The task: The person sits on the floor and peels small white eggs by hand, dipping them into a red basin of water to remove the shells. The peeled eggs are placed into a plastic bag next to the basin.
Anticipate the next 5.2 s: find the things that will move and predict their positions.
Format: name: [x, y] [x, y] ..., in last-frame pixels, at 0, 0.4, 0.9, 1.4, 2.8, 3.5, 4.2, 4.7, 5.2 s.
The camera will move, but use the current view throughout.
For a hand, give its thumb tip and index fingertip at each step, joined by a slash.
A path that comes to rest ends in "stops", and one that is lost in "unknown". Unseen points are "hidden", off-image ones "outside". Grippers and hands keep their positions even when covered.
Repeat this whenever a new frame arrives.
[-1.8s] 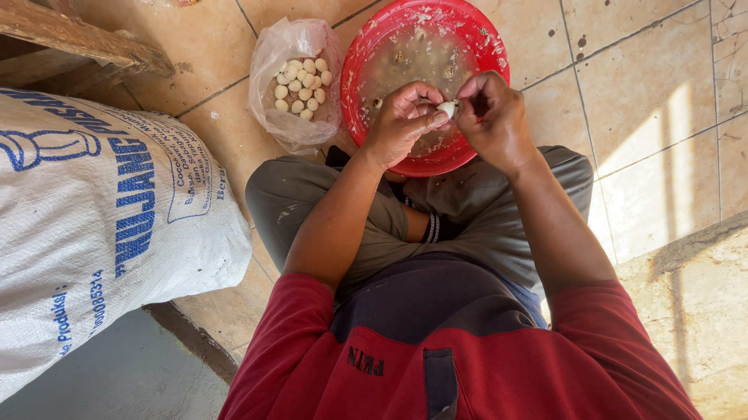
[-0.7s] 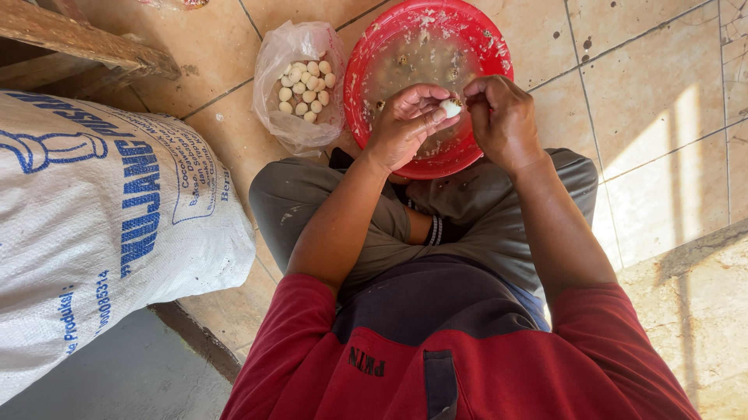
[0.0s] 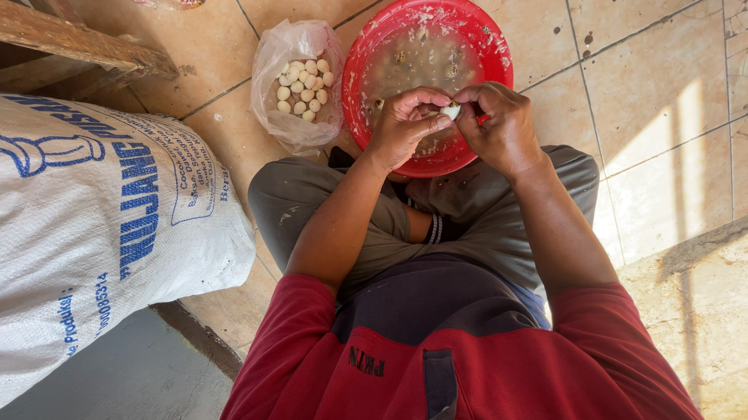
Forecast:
small quail egg: [451, 111] [444, 103] [449, 110] [451, 106] [450, 100] [446, 105] stops
left hand: [447, 121]/[448, 105] [432, 101]/[447, 89] [441, 109]/[445, 102] [437, 103]/[447, 91] [437, 102]/[451, 83] [449, 119]/[454, 89] [454, 115]/[450, 78] [436, 97]/[444, 86] [443, 107]/[444, 91]
right hand: [466, 106]/[462, 99] [485, 94]/[478, 88] [463, 105]/[462, 100] [470, 105]/[464, 97] [467, 104]/[465, 101] [457, 105]/[458, 98] [464, 102]/[468, 93] [481, 95]/[472, 93] [459, 100]/[461, 95]

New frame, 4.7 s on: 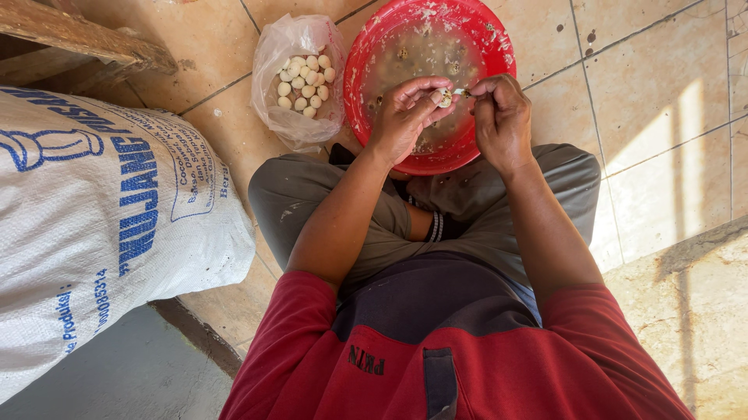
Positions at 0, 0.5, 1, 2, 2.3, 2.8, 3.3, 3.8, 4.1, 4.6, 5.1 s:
left hand: [437, 95]/[445, 84] [444, 105]/[445, 90] [443, 108]/[445, 87] [319, 55]/[300, 50] [422, 106]/[418, 85] [415, 89]/[411, 78] [421, 92]/[415, 78] [418, 76]/[411, 64] [424, 76]/[417, 64] [426, 87]/[417, 67] [434, 88]/[427, 69]
right hand: [482, 94]/[473, 91] [460, 99]/[462, 94] [486, 86]/[478, 81] [440, 130]/[445, 111] [435, 135]/[429, 121] [418, 137]/[419, 123] [416, 141]/[415, 133] [411, 156]/[399, 145] [407, 167]/[394, 153] [402, 166]/[398, 149] [411, 142]/[411, 136]

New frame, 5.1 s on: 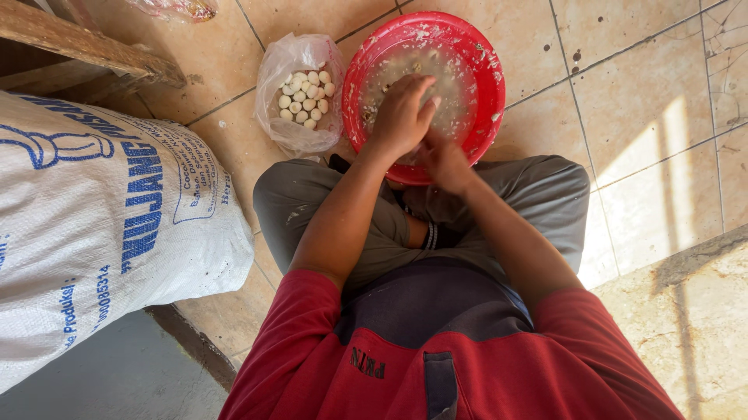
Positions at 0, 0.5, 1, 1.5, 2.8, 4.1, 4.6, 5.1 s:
small quail egg: hidden [451, 94] [454, 102] [449, 101] [453, 111] stops
left hand: [436, 96]/[430, 78] [450, 105]/[454, 80] [450, 111]/[455, 88] [442, 106]/[457, 88] [445, 108]/[454, 102] [450, 111]/[446, 103] [441, 106]/[448, 93] [449, 116]/[455, 96]
right hand: [414, 148]/[414, 142] [459, 100]/[458, 91] [467, 101]/[473, 94] [474, 97]/[476, 91] [482, 90]/[484, 86] [463, 107]/[468, 100] [482, 97]/[481, 96] [470, 104]/[470, 99]

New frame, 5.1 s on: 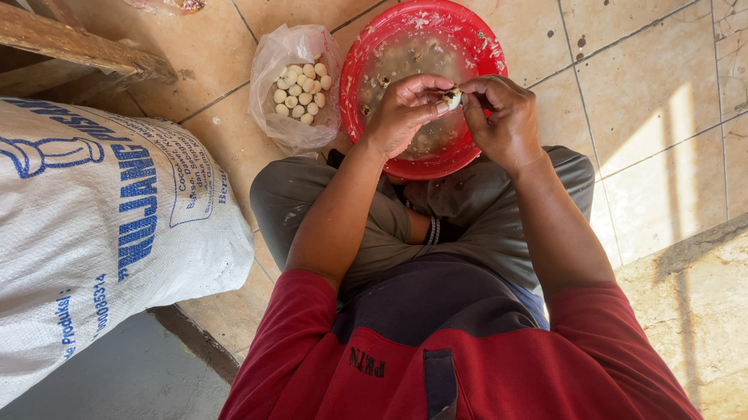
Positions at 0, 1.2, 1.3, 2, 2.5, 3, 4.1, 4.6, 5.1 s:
small quail egg: [451, 99] [446, 98] [444, 94] [449, 98] [451, 98] [447, 95] [451, 93] [428, 77] [436, 86]
left hand: [445, 107]/[450, 86] [436, 93]/[443, 84] [436, 92]/[442, 80] [443, 100]/[446, 88] [440, 94]/[449, 82] [451, 108]/[459, 81] [447, 101]/[458, 83] [427, 81]/[429, 57] [427, 83]/[430, 76]
right hand: [466, 94]/[465, 89] [486, 92]/[475, 88] [471, 99]/[472, 91] [465, 98]/[468, 83] [469, 96]/[472, 87] [487, 85]/[484, 82] [476, 89]/[478, 82] [465, 96]/[468, 93] [450, 87]/[449, 82]

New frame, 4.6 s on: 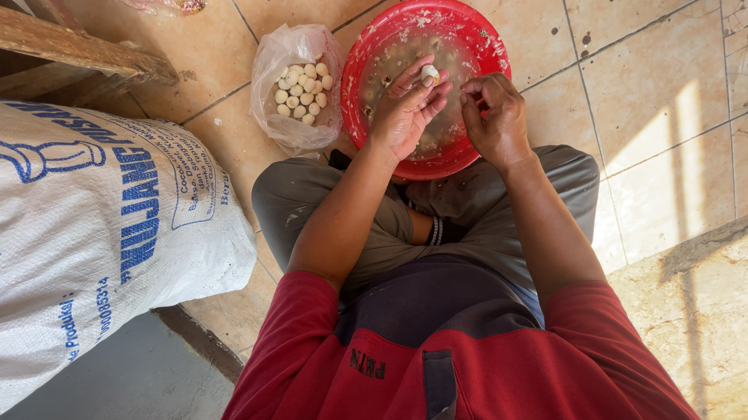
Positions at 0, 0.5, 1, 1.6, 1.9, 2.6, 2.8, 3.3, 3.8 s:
small quail egg: [429, 76] [436, 85] [441, 92] [444, 93] [445, 95] [444, 93] [448, 96] [442, 90] [370, 87]
left hand: [428, 81]/[430, 56] [428, 83]/[431, 75] [440, 93]/[436, 84] [441, 91]/[434, 86] [443, 94]/[437, 88] [444, 95]/[437, 88] [444, 96]/[441, 86] [430, 84]/[446, 70] [367, 68]/[371, 70]
right hand: [466, 95]/[468, 92] [450, 87]/[450, 82] [455, 89]/[457, 83] [460, 90]/[459, 86] [459, 93]/[459, 88] [457, 92]/[460, 90] [465, 89]/[466, 85] [464, 95]/[467, 87] [447, 108]/[441, 111]

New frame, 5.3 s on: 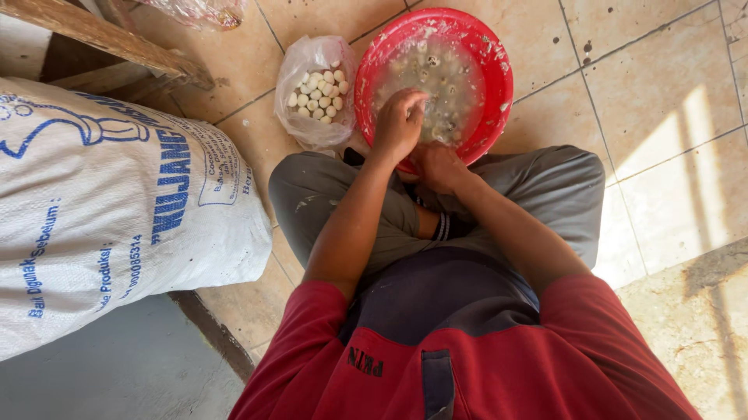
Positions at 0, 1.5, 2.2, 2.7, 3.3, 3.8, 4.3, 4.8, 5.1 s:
left hand: [422, 106]/[421, 101] [442, 106]/[454, 89] [449, 113]/[459, 101] [449, 112]/[451, 92] [457, 114]/[454, 94] [448, 108]/[458, 88] [450, 112]/[460, 95] [452, 112]/[463, 92] [452, 109]/[460, 101]
right hand: [415, 159]/[413, 153] [484, 96]/[480, 85] [471, 102]/[474, 96] [465, 104]/[465, 101] [473, 96]/[478, 91] [468, 108]/[469, 95] [471, 98]/[468, 97] [478, 94]/[478, 87] [468, 101]/[469, 94]

